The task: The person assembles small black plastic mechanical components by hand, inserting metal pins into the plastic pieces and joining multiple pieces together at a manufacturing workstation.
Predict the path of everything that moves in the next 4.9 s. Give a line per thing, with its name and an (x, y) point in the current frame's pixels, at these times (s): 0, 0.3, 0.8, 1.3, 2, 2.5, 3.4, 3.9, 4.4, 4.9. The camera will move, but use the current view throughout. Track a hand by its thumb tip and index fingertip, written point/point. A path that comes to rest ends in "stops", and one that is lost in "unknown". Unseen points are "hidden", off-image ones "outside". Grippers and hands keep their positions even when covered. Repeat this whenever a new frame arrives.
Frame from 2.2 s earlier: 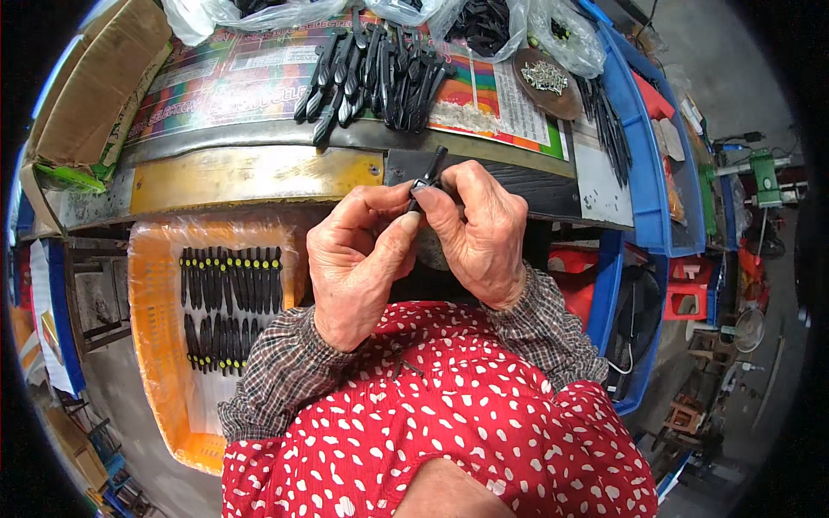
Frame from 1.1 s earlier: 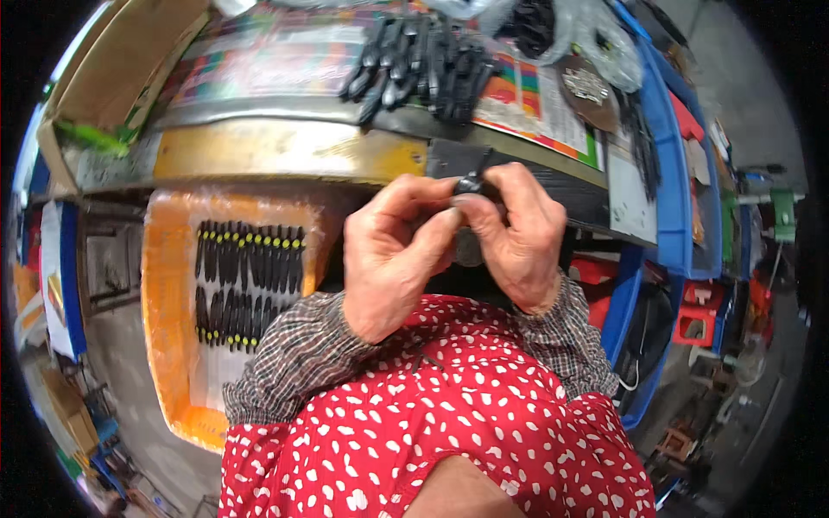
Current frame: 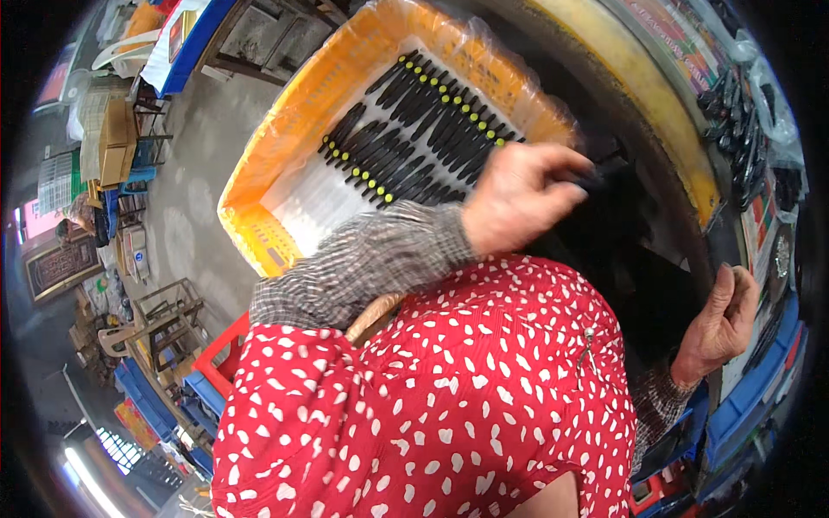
black plastic assembly with yellow dot: (586, 180) (368, 157) (358, 232) (357, 228) (361, 239) (359, 236) (395, 260) (395, 260) hidden hidden
left hand: (578, 195)/(585, 170) (370, 167)/(364, 153) (355, 243)/(349, 234) (353, 237)/(353, 227) (353, 249)/(354, 229) (350, 244)/(357, 228) (502, 72)/(526, 58) (729, 74)/(716, 57) (702, 50)/(693, 39) (715, 50)/(714, 39)
right hand: (727, 270)/(727, 269) (718, 257)/(722, 254) (716, 254)/(720, 244) (714, 254)/(719, 244) (713, 252)/(718, 242) (712, 254)/(716, 245) (711, 263)/(725, 277) (713, 278)/(727, 289) (757, 323)/(761, 330) (780, 309)/(779, 318)

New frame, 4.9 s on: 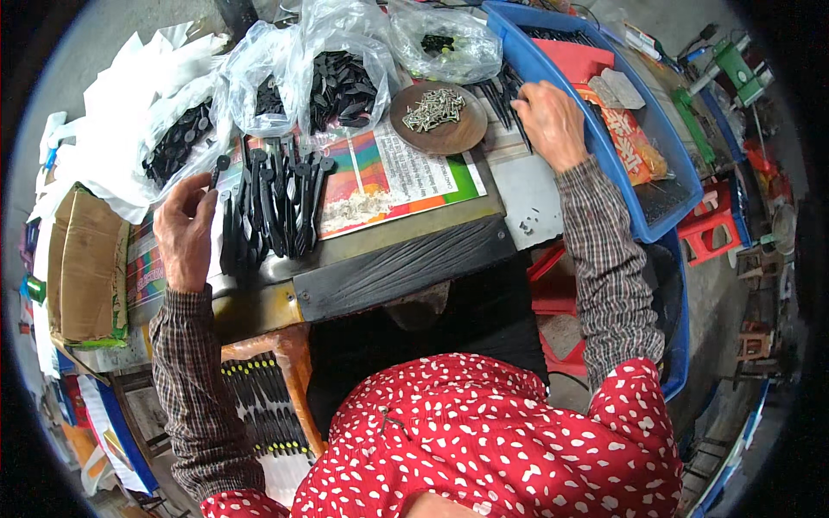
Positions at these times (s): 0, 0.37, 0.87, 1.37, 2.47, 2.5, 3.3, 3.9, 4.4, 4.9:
long black plastic arm with round head: (214, 179) (221, 181) (219, 187) (232, 168) hidden hidden (243, 123) (299, 278) (302, 298) (310, 299)
long black plastic arm with socket head: hidden hidden (522, 114) (502, 112) (421, 183) (422, 183) (440, 173) (388, 275) (378, 296) (373, 303)
small black plastic disc with pin: hidden hidden hidden hidden hidden hidden (269, 111) (341, 280) (344, 295) (350, 295)
left hand: (211, 194)/(207, 181) (219, 198)/(217, 185) (220, 204)/(219, 191) (237, 180)/(238, 167) (271, 116)/(261, 108) (270, 116)/(260, 107) (267, 129)/(265, 125) (328, 283)/(325, 266) (334, 300)/(330, 287) (343, 302)/(339, 289)
right hand: (518, 102)/(531, 102) (504, 83)/(516, 83) (523, 105)/(532, 103) (511, 128)/(514, 116) (423, 199)/(428, 181) (422, 199)/(427, 181) (432, 190)/(438, 175) (388, 298)/(387, 274) (381, 318)/(377, 293) (374, 324)/(374, 301)

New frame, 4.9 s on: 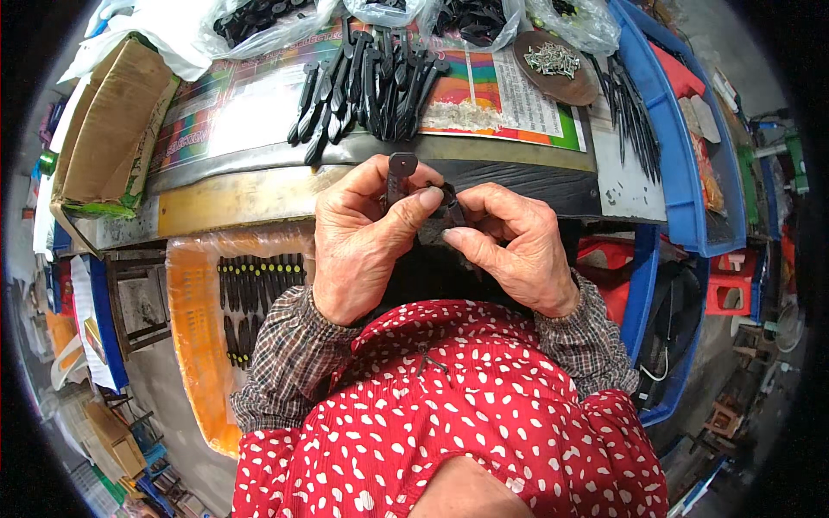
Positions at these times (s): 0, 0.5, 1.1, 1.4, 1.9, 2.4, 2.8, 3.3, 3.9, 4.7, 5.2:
long black plastic arm with round head: (394, 185) (393, 183) (389, 181) (392, 181) (388, 191) (433, 226) (436, 221) (436, 216) (433, 225) (451, 229) (453, 223)
long black plastic arm with socket head: (456, 216) (450, 224) (445, 225) (447, 226) (453, 222) (458, 223) (456, 226) (448, 225) (439, 250) (460, 237) hidden
small black plastic disc with pin: (444, 193) (439, 198) (432, 200) (432, 200) (438, 195) (447, 192) (443, 188) (438, 183) (438, 193) (466, 207) (451, 193)
left hand: (434, 198)/(431, 184) (430, 197)/(428, 183) (425, 193)/(421, 178) (425, 193)/(421, 179) (391, 200)/(397, 190) (429, 238)/(436, 230) (435, 232)/(440, 221) (436, 226)/(440, 215) (433, 229)/(438, 228) (452, 246)/(453, 238) (453, 236)/(458, 228)
right hand: (451, 239)/(456, 215) (447, 243)/(451, 222) (442, 245)/(440, 230) (442, 246)/(440, 231) (448, 245)/(444, 215) (451, 246)/(450, 187) (449, 251)/(449, 191) (444, 248)/(442, 186) (450, 237)/(444, 192) (462, 225)/(464, 220) (460, 221)/(468, 219)

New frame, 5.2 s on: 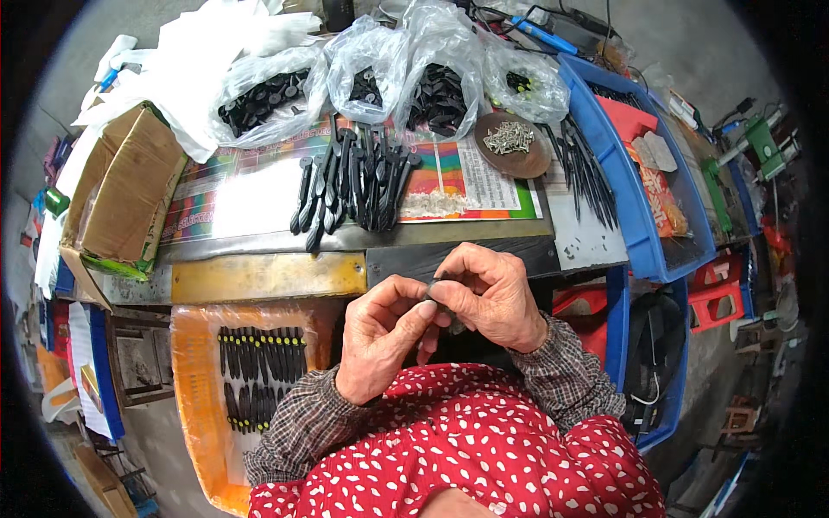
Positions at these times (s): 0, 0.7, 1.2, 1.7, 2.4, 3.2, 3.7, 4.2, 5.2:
long black plastic arm with round head: (430, 295) (396, 275) stops
small black plastic disc with pin: (427, 271) (409, 257) stops
flat black plastic paddle piece: hidden hidden hidden (455, 92) (467, 108) (510, 81) hidden hidden hidden
left hand: (431, 305)/(435, 299) (395, 283)/(397, 278) stops
right hand: (435, 293)/(442, 291) (465, 119)/(469, 106) (467, 106)/(471, 100) (458, 99)/(460, 88) (470, 111)/(472, 99) (517, 85)/(521, 81) (519, 86)/(519, 85) (513, 87)/(515, 84) (513, 82)/(518, 80)

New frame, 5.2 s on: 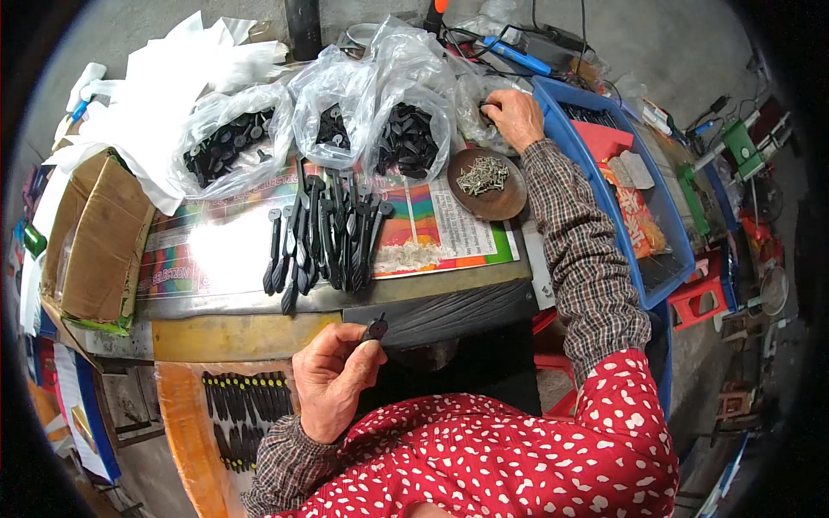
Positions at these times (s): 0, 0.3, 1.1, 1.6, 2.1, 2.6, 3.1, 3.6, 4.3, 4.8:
long black plastic arm with round head: (373, 333) (373, 333) (371, 331) (371, 318) (353, 330) (308, 331) (316, 334) (312, 335) (384, 348) (398, 346)
small black plastic disc with pin: (382, 315) (382, 315) (380, 315) (379, 300) (361, 313) (314, 313) (323, 315) (318, 317) (393, 331) hidden
black plastic lever with round cap: hidden hidden hidden hidden hidden hidden hidden (285, 162) (413, 309) (417, 321)
small black and yellow button: (484, 106) (507, 105) (505, 110) (510, 101) hidden hidden hidden hidden hidden hidden
right hand: (486, 110)/(491, 107) (500, 107)/(506, 103) (507, 107)/(506, 103) (510, 100)/(513, 94) (457, 93)/(460, 84) (273, 135)/(276, 128) (267, 149)/(277, 138) (279, 175)/(288, 170) (413, 298)/(415, 290) (420, 310)/(418, 300)

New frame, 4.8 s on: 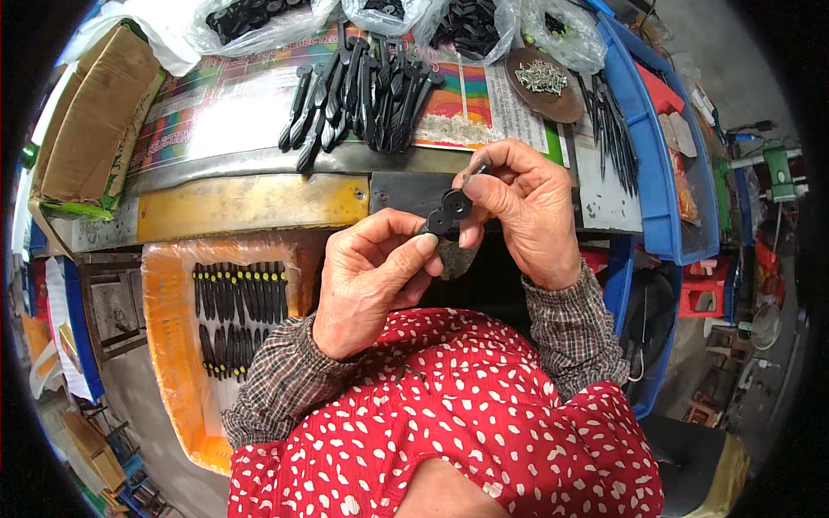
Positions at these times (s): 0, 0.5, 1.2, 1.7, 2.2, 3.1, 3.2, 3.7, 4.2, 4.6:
long black plastic arm with round head: (433, 227) (435, 233) (425, 251) (425, 254) (424, 249) (444, 260) (445, 261) (444, 263) (442, 255) (439, 246)
black plastic lever with round cap: (462, 197) (458, 213) (461, 223) (461, 228) (459, 226) (463, 246) (463, 246) (457, 247) (455, 239) (455, 230)
left hand: (426, 242)/(431, 238) (431, 249)/(436, 245) (426, 262)/(427, 249) (426, 265)/(426, 250) (421, 258)/(424, 243) (440, 271)/(445, 261) (441, 270)/(447, 264) (443, 267)/(444, 270) (441, 260)/(440, 261) (441, 254)/(440, 252)
right hand: (470, 182)/(466, 174) (463, 197)/(459, 186) (467, 224)/(458, 214) (466, 227)/(456, 218) (467, 226)/(455, 209) (465, 230)/(460, 220) (463, 230)/(460, 222) (458, 231)/(456, 229) (456, 222)/(453, 221) (463, 221)/(459, 214)

